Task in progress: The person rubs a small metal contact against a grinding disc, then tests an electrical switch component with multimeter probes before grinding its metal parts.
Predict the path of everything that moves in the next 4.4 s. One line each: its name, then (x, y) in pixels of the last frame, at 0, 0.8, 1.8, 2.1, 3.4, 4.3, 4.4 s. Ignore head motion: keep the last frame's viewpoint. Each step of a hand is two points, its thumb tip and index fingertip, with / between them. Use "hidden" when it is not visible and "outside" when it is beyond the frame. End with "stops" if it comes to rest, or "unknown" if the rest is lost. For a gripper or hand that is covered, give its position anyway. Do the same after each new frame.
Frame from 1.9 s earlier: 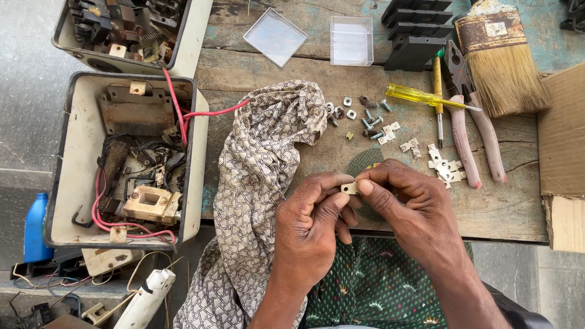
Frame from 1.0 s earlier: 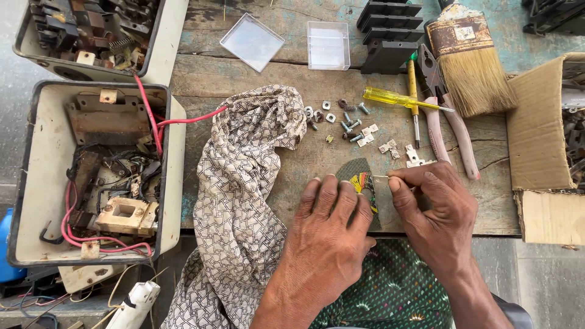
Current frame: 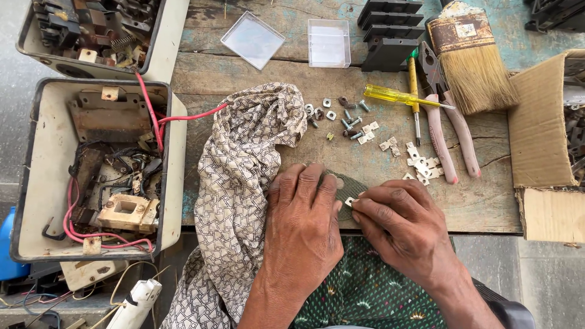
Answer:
broken half grinding disc: (340, 194) (324, 187) (327, 184) (325, 181) (321, 187) (325, 186) (319, 191)
left hand: (338, 208)/(336, 181) (307, 206)/(318, 166) (312, 203)/(316, 158) (312, 207)/(316, 159) (312, 207)/(313, 156) (317, 207)/(315, 157) (311, 205)/(317, 156)
right hand: (356, 216)/(356, 201) (334, 196)/(323, 183) (338, 208)/(328, 191) (336, 201)/(326, 184) (346, 199)/(327, 184) (337, 198)/(329, 182) (332, 196)/(324, 177)

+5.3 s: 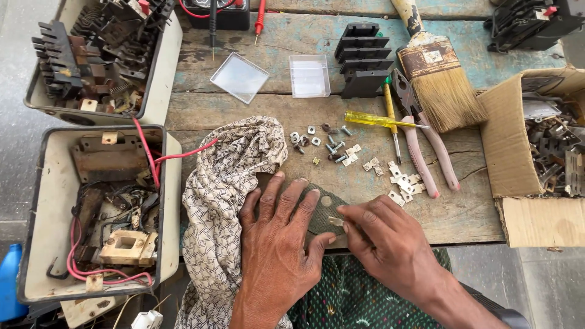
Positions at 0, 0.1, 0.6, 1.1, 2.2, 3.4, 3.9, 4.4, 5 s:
small flat metal contact: (336, 221) (335, 213) (336, 204) (336, 203) hidden (385, 182) stops
left hand: (329, 238)/(312, 195) (327, 237)/(312, 196) (324, 230)/(320, 188) (328, 231)/(323, 189) (332, 222)/(295, 190) (328, 224)/(303, 189) (328, 224)/(303, 190) (328, 224)/(303, 190) (326, 218)/(308, 190)
right hand: (347, 227)/(344, 206) (349, 220)/(352, 190) (349, 206)/(377, 158) (347, 204)/(377, 156) (358, 180)/(361, 155) (397, 174)/(389, 158) (381, 177)/(384, 165) (381, 181)/(382, 170) (439, 182)/(433, 172)

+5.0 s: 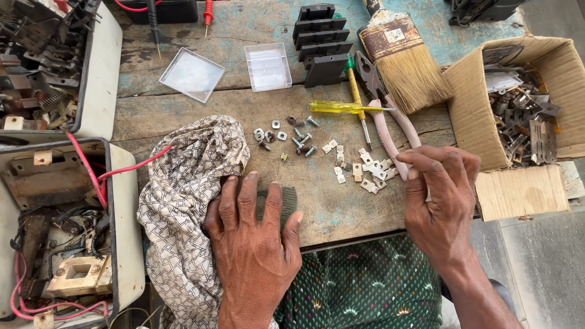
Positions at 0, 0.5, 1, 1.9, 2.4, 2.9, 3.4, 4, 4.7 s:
patterned white cloth: (179, 206) (179, 206) (179, 206) (179, 216) (171, 201) (143, 225) stops
clear yellow tester screwdriver: (346, 107) (346, 107) (346, 107) (346, 107) (365, 111) (354, 101) stops
black relay block with red button: (44, 19) (44, 19) (44, 19) (44, 19) (44, 19) (44, 19) (44, 19) (44, 19) (89, 30)
black ribbed contact block: outside outside outside outside outside outside outside outside (18, 62)
left hand: (298, 215)/(276, 189) (300, 217)/(281, 188) (298, 216)/(282, 187) (289, 192)/(245, 156) (272, 179)/(240, 143) (295, 173)/(264, 136) (232, 123)/(211, 86) (25, 95)/outside (75, 90)/outside
right hand: (408, 166)/(401, 157) (390, 200)/(377, 184) (384, 209)/(369, 191) (331, 199)/(322, 172) (293, 156)/(291, 140) (308, 80)/(317, 17) (268, 92)/(265, 15) (75, 56)/outside (96, 61)/(72, 4)

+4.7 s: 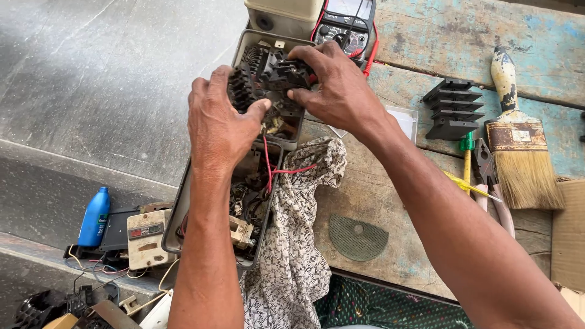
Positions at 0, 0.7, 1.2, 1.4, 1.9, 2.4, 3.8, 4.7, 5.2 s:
black relay block with red button: (294, 75) (331, 47) (310, 70) hidden hidden hidden (304, 67) stops
black ribbed contact block: (245, 82) (259, 87) (240, 75) (240, 75) (245, 77) (245, 80) (257, 85) (250, 98) (250, 98)
left hand: (266, 108)/(229, 70) (252, 105)/(248, 98) (235, 92)/(229, 88) (235, 90)/(229, 87) (239, 94)/(233, 90) (241, 99)/(236, 94) (250, 102)/(248, 96) (366, 179)/(367, 148) (353, 189)/(348, 157)
right hand: (289, 94)/(292, 56) (324, 66)/(337, 36) (299, 90)/(314, 49) (278, 56)/(278, 46) (270, 63)/(278, 48) (276, 54)/(277, 50) (312, 45)/(319, 37) (381, 183)/(377, 169) (373, 182)/(371, 165)

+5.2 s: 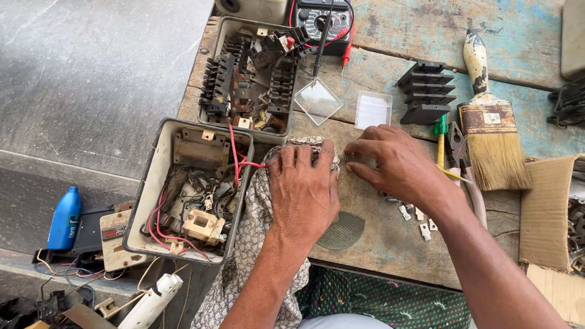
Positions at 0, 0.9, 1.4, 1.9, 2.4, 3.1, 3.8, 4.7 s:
patterned white cloth: (262, 215) (260, 223) (257, 227) (265, 221) stops
black ribbed contact block: (218, 84) (218, 84) (218, 84) (218, 84) (218, 84) (218, 84) (223, 92) (248, 74)
left hand: (330, 177)/(325, 144) (327, 172)/(328, 156) (328, 164)/(329, 149) (331, 165)/(328, 154) (325, 163)/(323, 146) (332, 177)/(326, 141) stops
right hand: (350, 168)/(348, 151) (344, 165)/(339, 149) (341, 167)/(337, 151) (343, 166)/(340, 154) (345, 162)/(342, 147) (341, 158)/(341, 137) (266, 94)/(216, 66) (231, 100)/(232, 66)

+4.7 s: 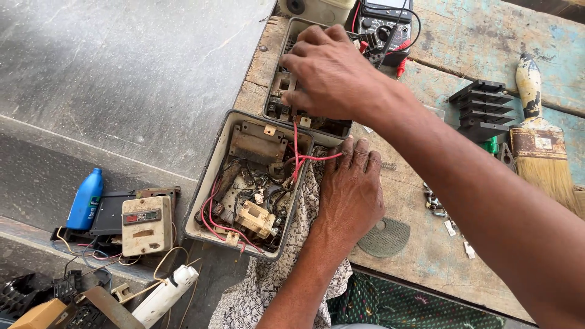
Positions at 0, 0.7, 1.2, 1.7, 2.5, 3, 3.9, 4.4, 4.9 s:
black ribbed contact block: (306, 73) (326, 86) (341, 96) stops
beige square coil with terminals: (286, 84) (284, 87) (319, 48) (412, 127) (406, 168) (422, 197) (410, 200) (406, 195) (405, 196)
black multimeter probe: (379, 56) (379, 56) (379, 56) (379, 56) (379, 56) (379, 56) (379, 56) (411, 31) (398, 43)
left hand: (373, 185)/(369, 150) (374, 182)/(370, 150) (374, 186)/(373, 151) (380, 174)/(378, 149) (404, 186)/(396, 143) (409, 209)/(411, 174) (396, 201)/(397, 177) stops
right hand: (284, 97)/(287, 64) (286, 114)/(287, 64) (321, 50)/(324, 37) (426, 133)/(418, 127) (417, 182)/(405, 166) (433, 221)/(441, 200) (421, 67)/(426, 61) outside (392, 47)/(397, 44)

